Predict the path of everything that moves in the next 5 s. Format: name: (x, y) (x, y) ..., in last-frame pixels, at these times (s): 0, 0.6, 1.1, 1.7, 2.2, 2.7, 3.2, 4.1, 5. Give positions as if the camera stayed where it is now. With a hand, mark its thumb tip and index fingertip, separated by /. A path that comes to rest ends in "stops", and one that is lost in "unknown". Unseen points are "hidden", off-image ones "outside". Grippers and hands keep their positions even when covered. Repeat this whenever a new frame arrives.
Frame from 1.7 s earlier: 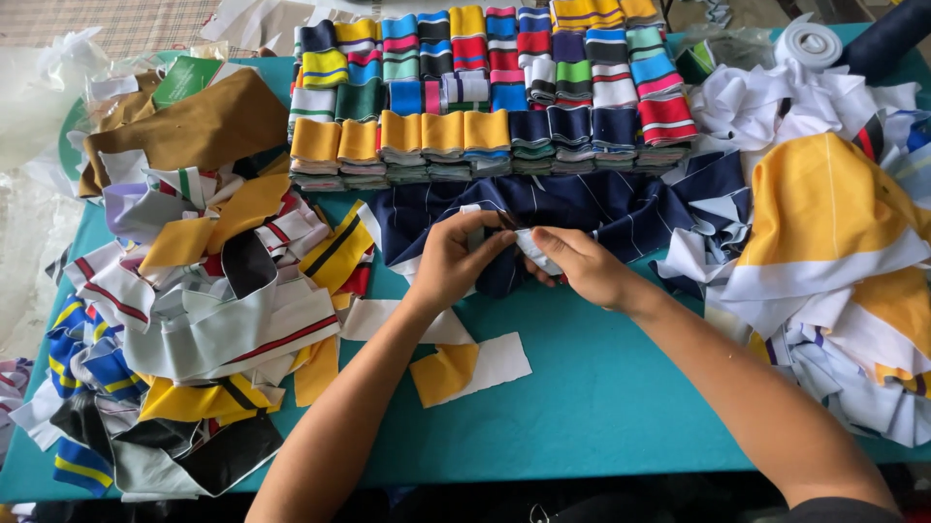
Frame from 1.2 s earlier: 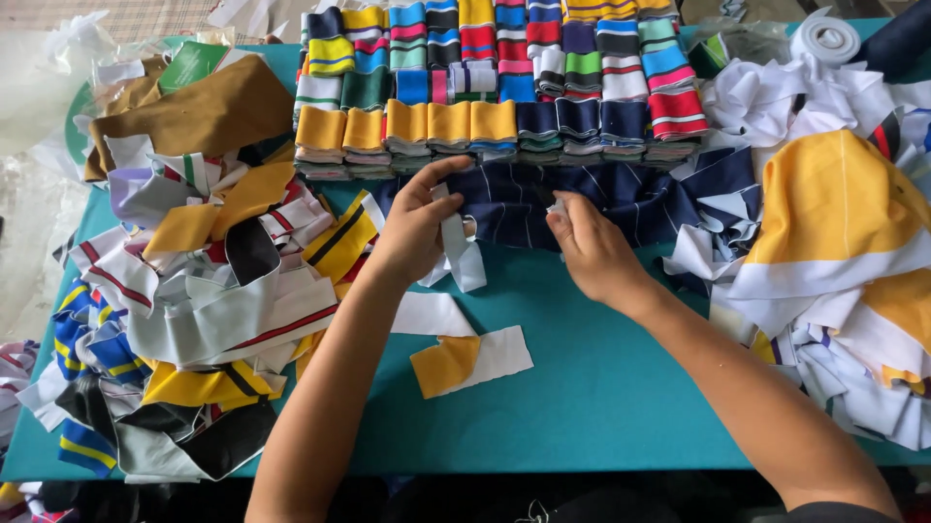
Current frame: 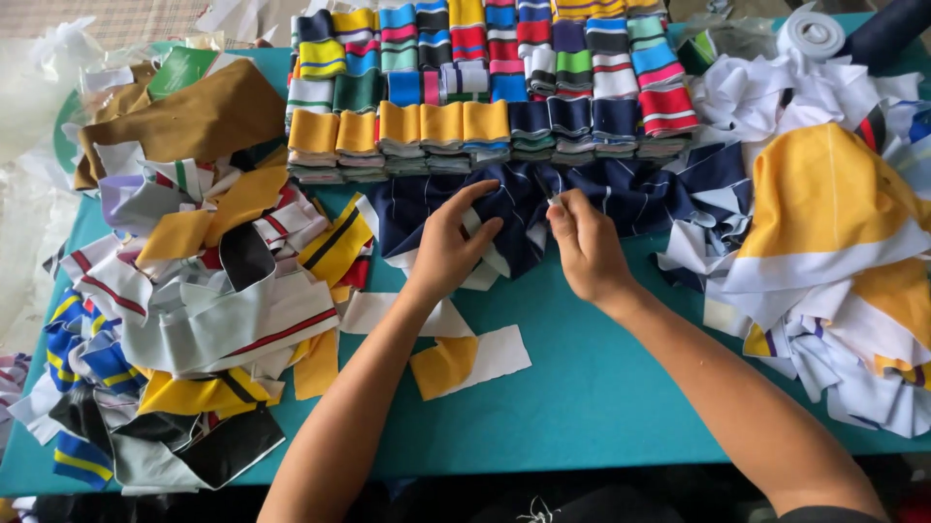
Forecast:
navy pinstriped fabric with white edging: (538, 200) (550, 203) stops
thread snips wrapped in white cloth: (554, 206) (574, 213) (554, 228) (532, 257) (534, 249) (536, 255) stops
left hand: (499, 219)/(497, 180) (511, 234)/(509, 165) (495, 239)/(478, 131) (507, 243)/(489, 130) (518, 250)/(499, 134) (523, 256)/(501, 135) (527, 261)/(504, 137) (535, 273)/(508, 143) (521, 236)/(508, 164)
right hand: (555, 207)/(552, 221) (574, 213)/(576, 220) (559, 230)/(549, 250) (543, 243)/(527, 277) (543, 241)/(531, 274) (541, 233)/(531, 270) (539, 234)/(533, 272) (540, 233)/(539, 274) (544, 233)/(533, 268)

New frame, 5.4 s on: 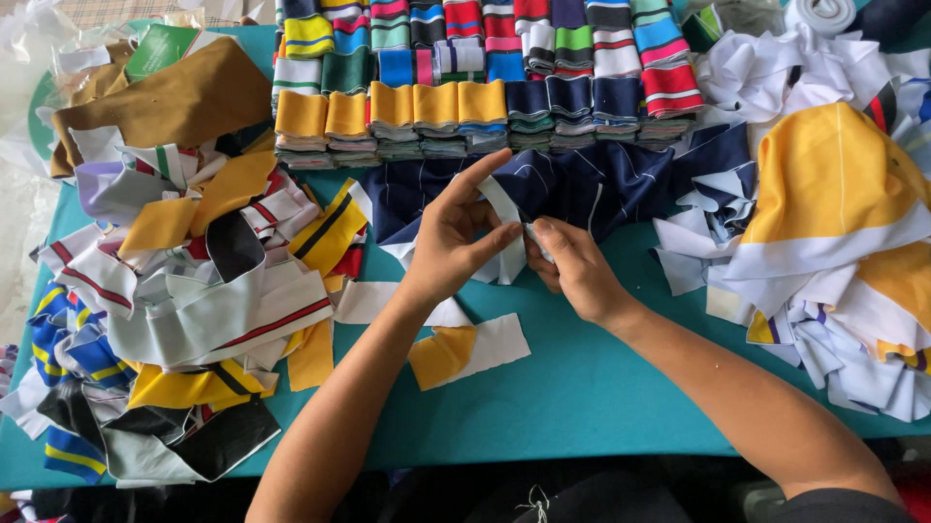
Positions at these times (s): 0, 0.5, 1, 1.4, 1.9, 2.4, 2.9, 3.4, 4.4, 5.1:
navy pinstriped fabric with white edging: (553, 186) (556, 185) (558, 186) (558, 186) (557, 186) (548, 201) (540, 195) (560, 152) (575, 180) (573, 174)
thread snips wrapped in white cloth: (537, 240) (542, 240) (542, 241) (547, 239) (547, 238) (609, 198) (631, 156) (726, 103) (546, 236) (536, 242)
left hand: (518, 229)/(501, 152) (524, 244)/(513, 159) (527, 248)/(516, 157) (527, 257)/(518, 156) (526, 257)/(514, 156) (434, 175)/(445, 146) (448, 191)/(453, 157) (488, 198)/(469, 113) (498, 210)/(501, 145) (508, 223)/(482, 125)
right hand: (540, 222)/(528, 258) (545, 221)/(530, 258) (544, 220)/(534, 257) (549, 214)/(537, 252) (542, 216)/(541, 256) (607, 209)/(604, 194) (591, 185)/(603, 148) (721, 100)/(722, 82) (547, 209)/(535, 248) (537, 218)/(531, 259)

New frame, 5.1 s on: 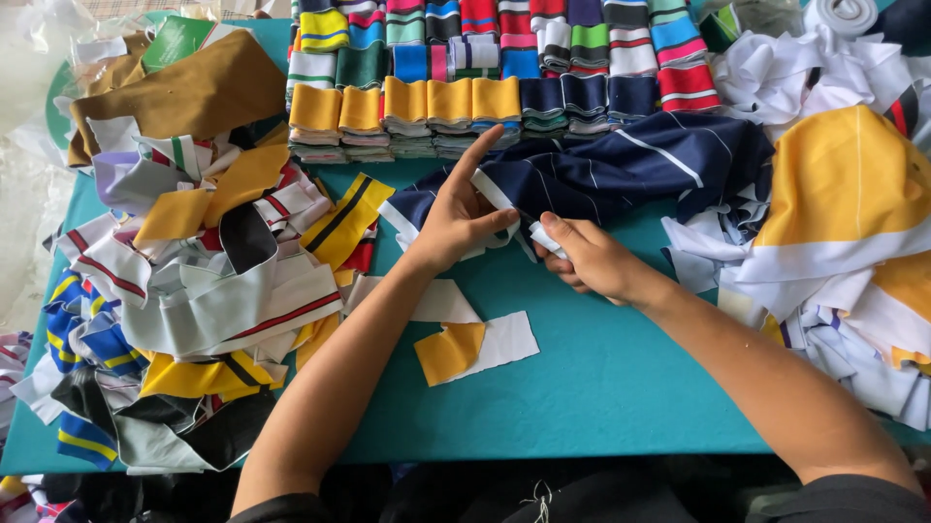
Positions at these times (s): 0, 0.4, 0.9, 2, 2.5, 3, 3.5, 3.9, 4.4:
left hand: (518, 218)/(495, 118) (534, 230)/(507, 118) (528, 227)/(494, 112) (536, 235)/(506, 113) (541, 244)/(518, 123) (546, 249)/(522, 120) (552, 252)/(532, 118) (557, 260)/(539, 119) (556, 261)/(538, 118)

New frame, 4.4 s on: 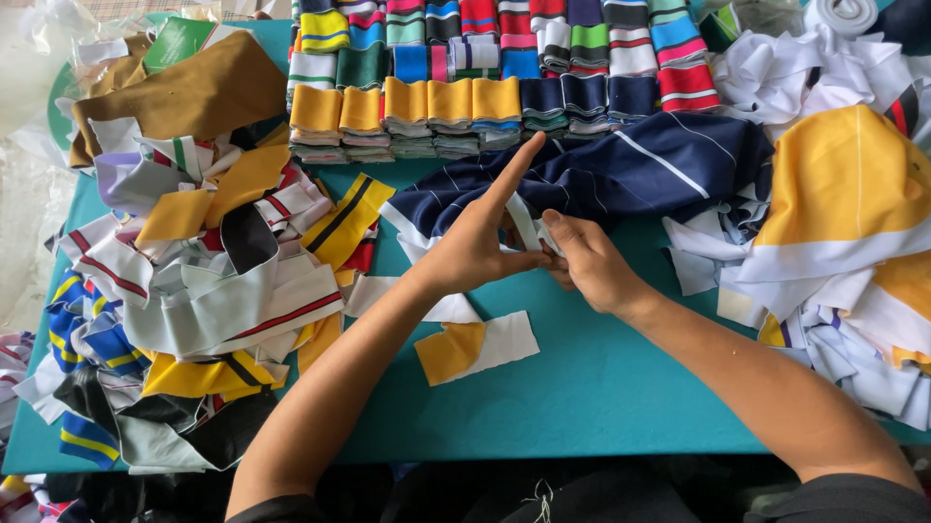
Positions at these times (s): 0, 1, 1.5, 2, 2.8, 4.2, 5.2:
navy pinstriped fabric with white edging: (589, 173) (577, 177) (578, 184) (563, 191) (598, 186) (581, 183) (578, 182)
thread snips wrapped in white cloth: (547, 234) (610, 181) (591, 228) (683, 145) (750, 142) (598, 171) (600, 162)
left hand: (556, 261)/(537, 118) (552, 241)/(541, 164) (517, 198)/(505, 235) (437, 129)/(454, 157) (429, 175)/(457, 169) (474, 206)/(466, 146) (499, 214)/(488, 160)
right hand: (550, 212)/(541, 260) (582, 195)/(580, 185) (570, 261)/(558, 240) (661, 169)/(654, 161) (742, 167)/(766, 127) (601, 183)/(608, 169) (596, 172)/(606, 160)

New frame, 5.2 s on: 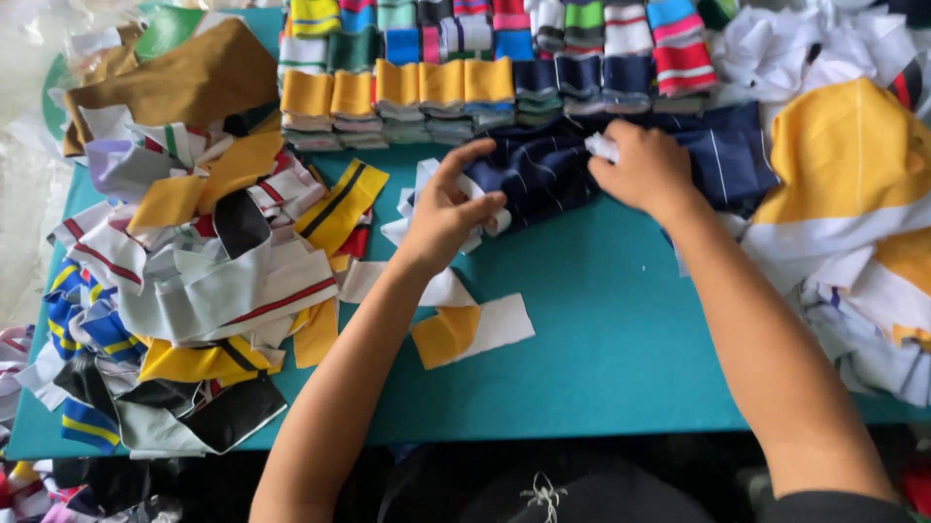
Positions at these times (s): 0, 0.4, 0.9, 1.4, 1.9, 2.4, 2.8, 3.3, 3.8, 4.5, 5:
navy pinstriped fabric with white edging: (579, 167) (584, 164) (604, 163) (603, 161) stops
thread snips wrapped in white cloth: (602, 147) (604, 153) (550, 208) (520, 237) (520, 227) (525, 224) (524, 226) (525, 227) (530, 227) (532, 222) (536, 220)
left hand: (500, 201)/(488, 146) (472, 184)/(482, 152) (490, 207)/(477, 136) (485, 212)/(478, 134) (493, 202)/(477, 134) (507, 209)/(492, 135) (506, 208)/(482, 131) (506, 206)/(480, 130) (521, 215)/(495, 136) (530, 228)/(505, 138) (534, 233)/(509, 134)
right hand: (598, 157)/(608, 145) (600, 167)/(608, 143) (556, 180)/(539, 220) (524, 208)/(522, 266) (531, 199)/(522, 248) (534, 194)/(520, 242) (530, 198)/(520, 249) (530, 196)/(525, 250) (531, 191)/(544, 249) (537, 188)/(552, 241) (540, 185)/(554, 241)

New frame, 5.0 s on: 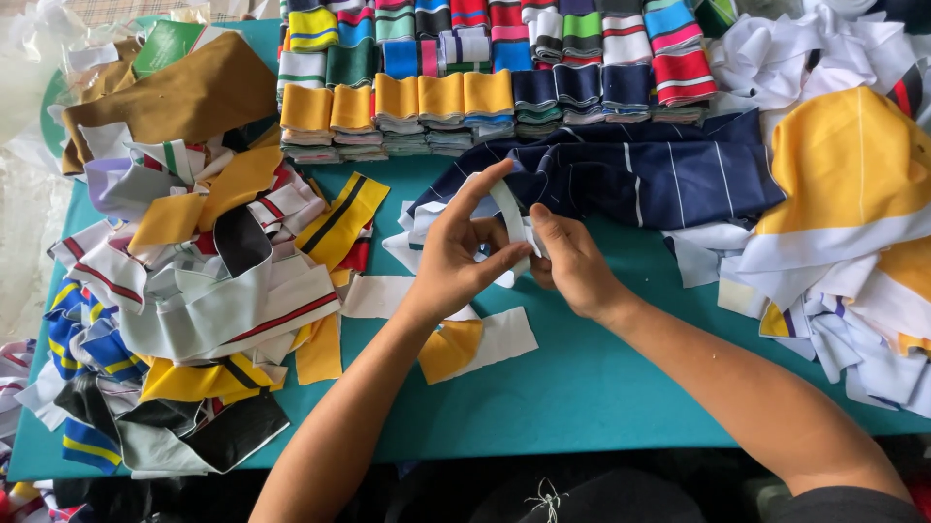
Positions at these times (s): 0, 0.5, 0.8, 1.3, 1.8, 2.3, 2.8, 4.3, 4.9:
left hand: (532, 251)/(505, 154) (534, 250)/(507, 156) (538, 259)/(510, 156) (534, 257)/(506, 160) (507, 216)/(500, 172) (499, 209)/(495, 170) (513, 227)/(493, 161) (532, 249)/(503, 165) (536, 258)/(511, 168)
right hand: (538, 202)/(553, 257) (538, 203)/(555, 256) (538, 203)/(553, 256) (535, 203)/(548, 258) (527, 210)/(527, 262) (529, 208)/(531, 261) (528, 209)/(536, 265) (535, 204)/(554, 258) (539, 199)/(556, 255)

